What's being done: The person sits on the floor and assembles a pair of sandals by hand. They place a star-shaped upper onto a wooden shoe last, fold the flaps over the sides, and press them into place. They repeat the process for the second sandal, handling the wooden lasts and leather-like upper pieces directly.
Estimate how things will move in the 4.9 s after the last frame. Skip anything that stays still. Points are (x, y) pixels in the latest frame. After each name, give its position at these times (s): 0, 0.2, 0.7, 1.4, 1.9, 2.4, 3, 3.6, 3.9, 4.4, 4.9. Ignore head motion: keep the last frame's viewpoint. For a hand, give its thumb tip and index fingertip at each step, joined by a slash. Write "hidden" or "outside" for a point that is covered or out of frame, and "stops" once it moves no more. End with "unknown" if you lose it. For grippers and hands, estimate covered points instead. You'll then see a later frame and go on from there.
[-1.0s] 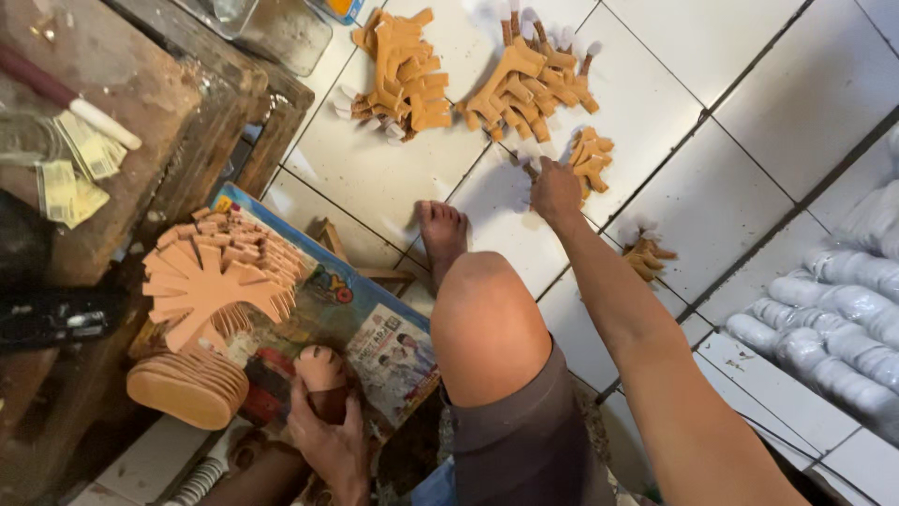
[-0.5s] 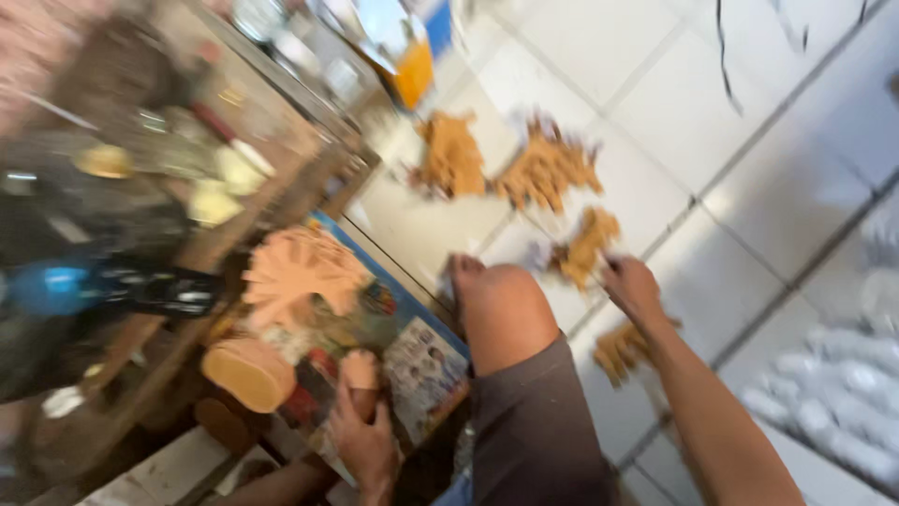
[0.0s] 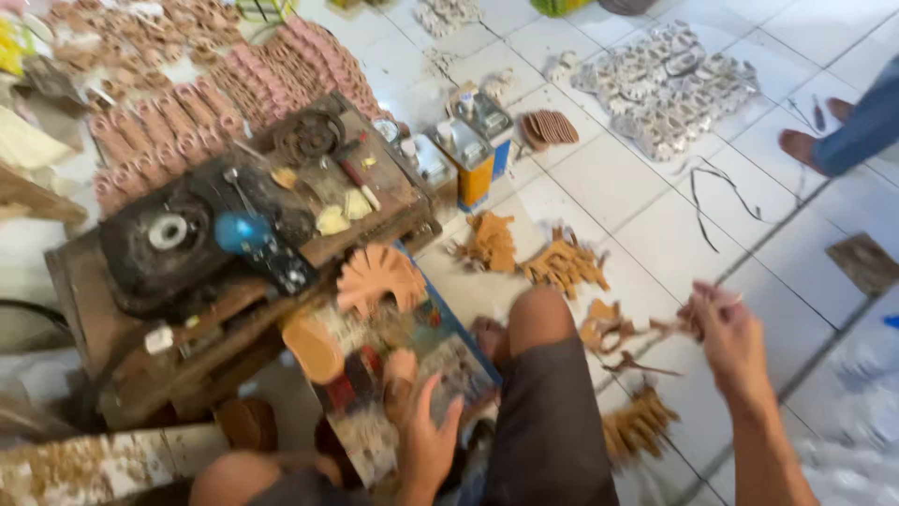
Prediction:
tan branched leather sandal strap: (680, 325) (761, 339) outside (488, 363) (423, 399) (343, 409) (353, 423) (347, 418) (394, 420) (442, 442) (452, 447)
left hand: (460, 398)/(437, 373) (543, 395)/(522, 352) (662, 313)/(643, 297) (431, 361)/(451, 328) (375, 420)/(397, 407) (332, 435)/(346, 433) (362, 447)/(371, 444) (341, 433)/(357, 412) (355, 434)/(371, 413) (413, 437)/(411, 411) (419, 432)/(419, 415)
right hand: (698, 292)/(688, 292) (802, 284)/(777, 283) outside (565, 365)/(543, 356) (470, 378)/(444, 346) (409, 399)/(397, 368) (405, 431)/(378, 407) (411, 438)/(406, 394) (424, 441)/(421, 425) (464, 431)/(452, 404) (469, 428)/(462, 415)

